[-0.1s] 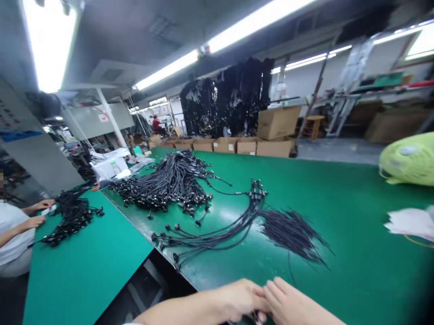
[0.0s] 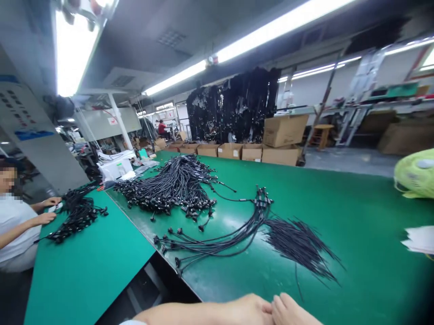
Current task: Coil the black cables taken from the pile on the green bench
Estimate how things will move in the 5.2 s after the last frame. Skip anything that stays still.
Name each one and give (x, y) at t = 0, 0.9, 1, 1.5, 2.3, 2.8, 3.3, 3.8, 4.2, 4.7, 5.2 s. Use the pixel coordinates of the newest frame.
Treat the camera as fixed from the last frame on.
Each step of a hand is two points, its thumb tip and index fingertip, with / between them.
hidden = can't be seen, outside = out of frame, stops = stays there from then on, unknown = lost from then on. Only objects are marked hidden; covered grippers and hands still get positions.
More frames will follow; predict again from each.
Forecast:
black cable: (261, 322) (258, 277) (252, 292) (270, 292) (297, 314) (286, 284) (335, 313) hidden hidden hidden hidden
bunch of long black cables: (236, 235) (236, 235) (236, 235) (236, 235) (236, 235) (236, 235) (236, 235) (236, 235) (239, 242) (265, 233) (256, 230)
pile of black twist ties: (298, 243) (298, 243) (298, 243) (298, 243) (298, 243) (298, 243) (298, 243) (298, 243) (298, 243) (298, 243) (299, 232)
left hand: (281, 323)/outside (254, 257)/(271, 296) (250, 253)/(268, 292) (275, 299)/(271, 285) (294, 309)/outside (284, 288)/(284, 311) outside (215, 247)/(209, 229) (223, 247)/(225, 236) (252, 249)/(251, 231) (228, 241)/(229, 236)

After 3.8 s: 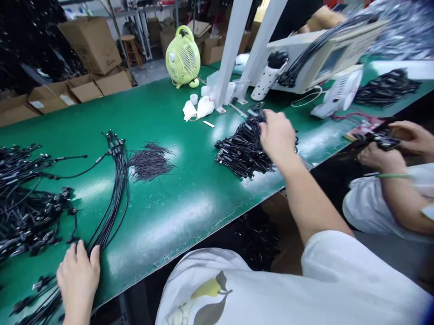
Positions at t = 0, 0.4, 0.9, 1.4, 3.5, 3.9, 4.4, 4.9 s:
black cable: hidden hidden hidden hidden (32, 224) (136, 229) (116, 215) (129, 234)
bunch of long black cables: (112, 217) (115, 212) (127, 183) (121, 186) (130, 181) stops
pile of black twist ties: (150, 162) (150, 162) (150, 162) (146, 157) (175, 160) stops
left hand: (99, 244)/(80, 235) (108, 231)/(104, 217) (129, 203)/(119, 191) (108, 220)/(108, 214) (20, 286)/(39, 279) (111, 262)/(132, 257) (63, 260)/(65, 237) (125, 243)/(135, 243)
right hand: (258, 126)/(259, 113) (280, 122)/(274, 117) (159, 216)/(157, 216) (137, 181)/(133, 158) unknown

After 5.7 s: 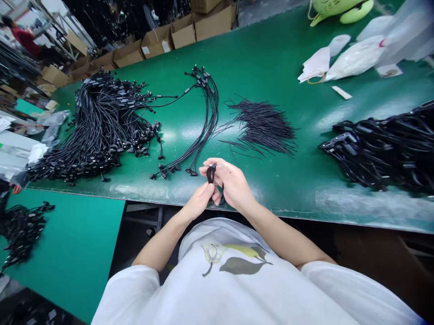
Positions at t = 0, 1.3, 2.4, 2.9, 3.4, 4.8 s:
black cable: (213, 179) (225, 194) (234, 194) (236, 199) (237, 197) (219, 171)
left hand: (213, 184)/(218, 196) (226, 185)/(235, 200) (232, 208)/(225, 197) (241, 191)/(242, 198) (242, 190)/(243, 203) (216, 177)/(220, 181)
right hand: (218, 160)/(212, 166) (215, 162)/(219, 165) (227, 157)/(231, 160) (225, 158)/(229, 162) (234, 156)/(236, 161) (226, 182)/(222, 181)

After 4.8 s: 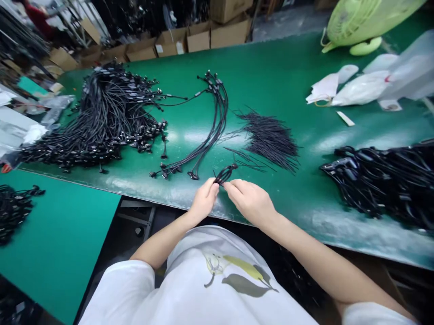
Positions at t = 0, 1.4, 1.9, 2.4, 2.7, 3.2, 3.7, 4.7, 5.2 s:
black cable: (222, 177) (216, 200) (203, 170) (214, 176) (223, 188) (214, 175) (239, 179) hidden hidden
left hand: (220, 183)/(222, 187) (220, 189)/(221, 191) (200, 159)/(213, 164) (197, 167)/(217, 177) (218, 193)/(229, 184) (220, 181)/(220, 185) (226, 184)/(223, 166) (183, 187)/(185, 177) (164, 178)/(164, 172)

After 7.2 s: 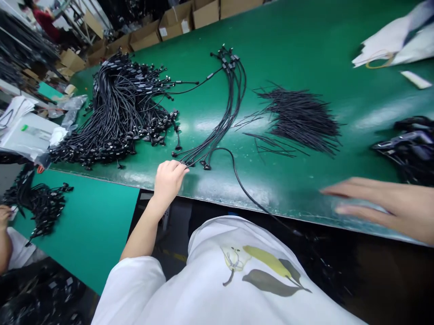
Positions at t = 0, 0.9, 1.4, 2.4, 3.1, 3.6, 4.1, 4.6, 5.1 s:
black cable: (239, 181) (229, 176) (228, 196) (263, 177) (248, 179) (239, 174) (249, 178) (241, 177) (246, 191)
left hand: (188, 169)/(187, 169) (204, 174)/(205, 184) (218, 183)/(223, 181) (192, 193)/(194, 194) (236, 180)/(237, 187) (224, 163)/(231, 178) (240, 175)/(238, 190) (235, 173)/(234, 188) (259, 207)/(252, 210)

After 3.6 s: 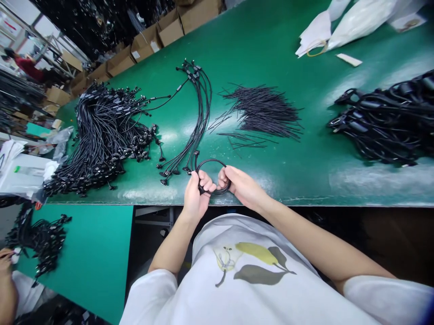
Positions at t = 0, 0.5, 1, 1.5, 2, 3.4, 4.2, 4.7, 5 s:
black cable: (211, 175) (219, 178) (212, 179) (222, 190) (235, 197) (229, 186) (234, 204) (235, 204) (237, 205)
left hand: (196, 169)/(206, 181) (210, 176)/(215, 190) (204, 176)/(209, 189) (236, 203)/(234, 206) (233, 197)/(248, 205) (231, 190)/(235, 199) (236, 199)/(238, 210) (235, 205)/(237, 212) (237, 205)/(234, 217)
right hand: (224, 165)/(224, 175) (227, 163)/(227, 176) (215, 178)/(209, 174) (219, 179)/(218, 185) (232, 174)/(227, 185) (217, 174)/(222, 173) (238, 206)/(246, 197) (243, 206)/(245, 207) (242, 210)/(245, 205)

